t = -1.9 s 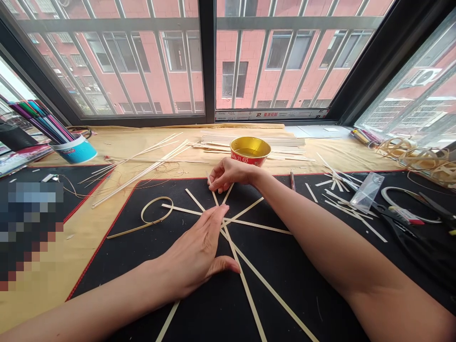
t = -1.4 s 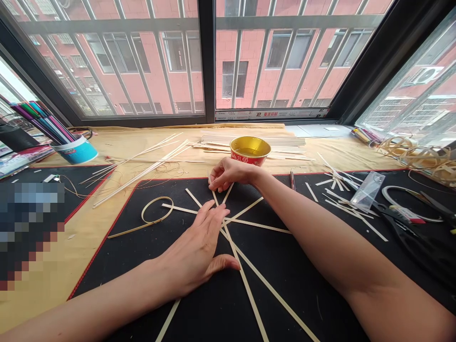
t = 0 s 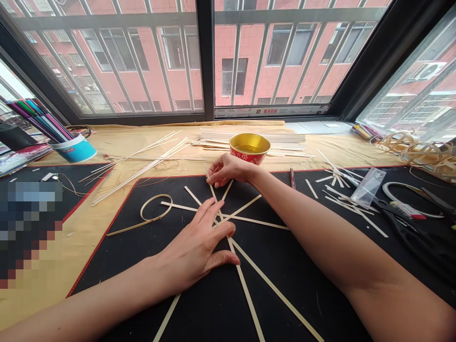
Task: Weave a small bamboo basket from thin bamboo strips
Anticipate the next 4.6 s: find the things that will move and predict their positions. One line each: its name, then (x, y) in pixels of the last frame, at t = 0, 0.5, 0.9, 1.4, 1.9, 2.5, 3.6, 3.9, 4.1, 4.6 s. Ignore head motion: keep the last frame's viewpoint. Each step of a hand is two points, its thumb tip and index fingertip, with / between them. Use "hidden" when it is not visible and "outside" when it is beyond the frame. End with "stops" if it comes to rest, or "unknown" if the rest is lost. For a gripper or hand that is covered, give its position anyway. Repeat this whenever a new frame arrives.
left hand: (240, 258)/(230, 241) (241, 263)/(232, 237) (241, 264)/(230, 238) (241, 261)/(229, 238) (242, 261)/(229, 238) (239, 262)/(227, 204) (202, 221)/(219, 187) (202, 217)/(217, 194) (200, 218)/(208, 193) (192, 209)/(192, 205)
right hand: (207, 185)/(212, 182) (207, 186)/(211, 180) (205, 184)/(210, 178) (206, 183)/(210, 178) (204, 183)/(209, 177) (207, 181)/(211, 177) (226, 236)/(216, 212) (227, 235)/(211, 208) (228, 237)/(200, 211) (227, 239)/(202, 205)

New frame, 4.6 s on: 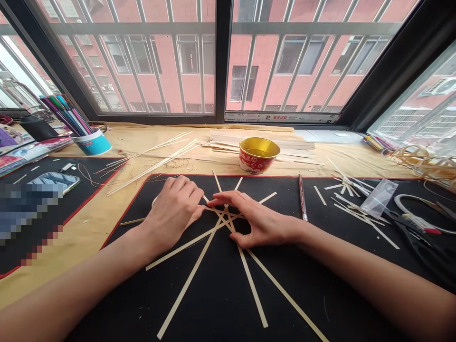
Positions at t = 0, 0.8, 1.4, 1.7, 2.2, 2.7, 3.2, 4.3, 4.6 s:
left hand: (200, 205)/(200, 202) (197, 207)/(195, 220) (193, 208)/(194, 222) (192, 210)/(193, 222) (194, 208)/(198, 213) (195, 205)/(193, 219) (195, 205)/(195, 213) (193, 207)/(195, 219) (191, 206)/(192, 220)

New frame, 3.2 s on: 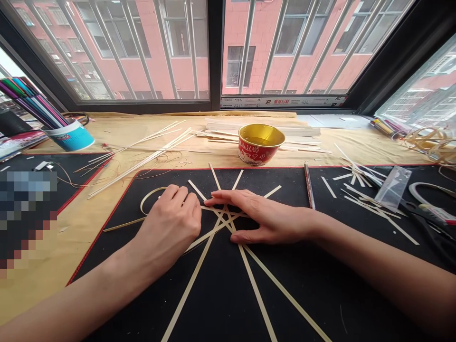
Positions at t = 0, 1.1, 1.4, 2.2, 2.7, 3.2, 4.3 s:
left hand: (190, 206)/(190, 214) (187, 208)/(191, 221) (185, 207)/(188, 223) (185, 210)/(192, 216) (176, 274)/(196, 271) (215, 239)/(210, 239) (210, 234)/(211, 231)
right hand: (232, 239)/(209, 198) (231, 240)/(209, 198) (232, 239)/(208, 198) (232, 239)/(208, 199) (230, 244)/(205, 221) (229, 245)/(206, 224) (229, 248)/(209, 228)

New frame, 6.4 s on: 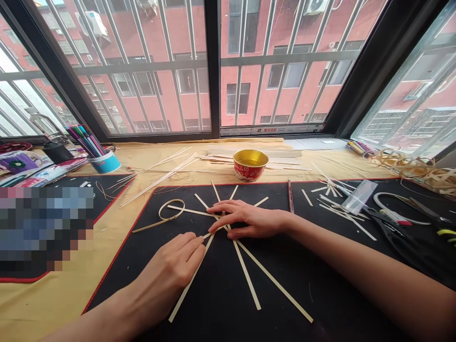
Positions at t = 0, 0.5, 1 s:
left hand: (198, 256)/(207, 259) (183, 287)/(200, 283) (183, 285)/(196, 289)

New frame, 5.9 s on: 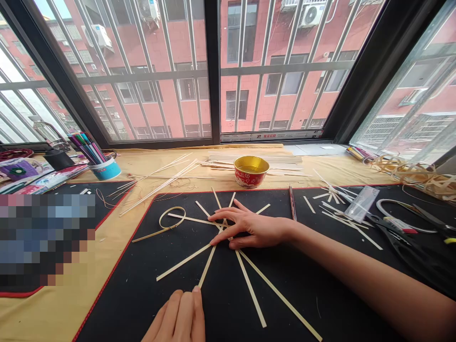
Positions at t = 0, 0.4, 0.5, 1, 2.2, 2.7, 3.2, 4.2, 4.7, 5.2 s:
thin looped bamboo strip: (168, 221) (168, 221) (168, 221) (176, 179) (183, 191) stops
right hand: (229, 247)/(212, 247) (229, 247)/(212, 247) (230, 248)/(212, 248) (229, 248)/(209, 243) (228, 239)/(211, 229) unknown

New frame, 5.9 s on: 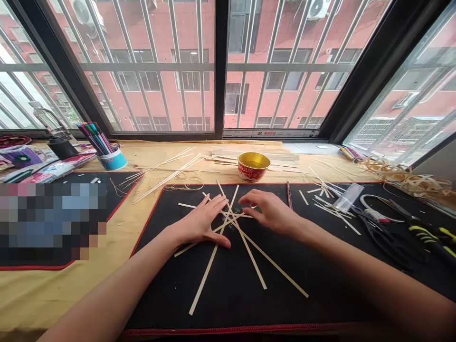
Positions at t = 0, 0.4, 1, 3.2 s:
woven bamboo strip star: (230, 217) (229, 217) (229, 214) (248, 165)
left hand: (232, 248)/(232, 202) (223, 211)/(222, 197) (215, 201)/(217, 203) (192, 182)/(191, 168)
right hand: (243, 213)/(236, 208) (247, 216)/(246, 216) (248, 212)/(250, 213) (250, 181)/(249, 179)

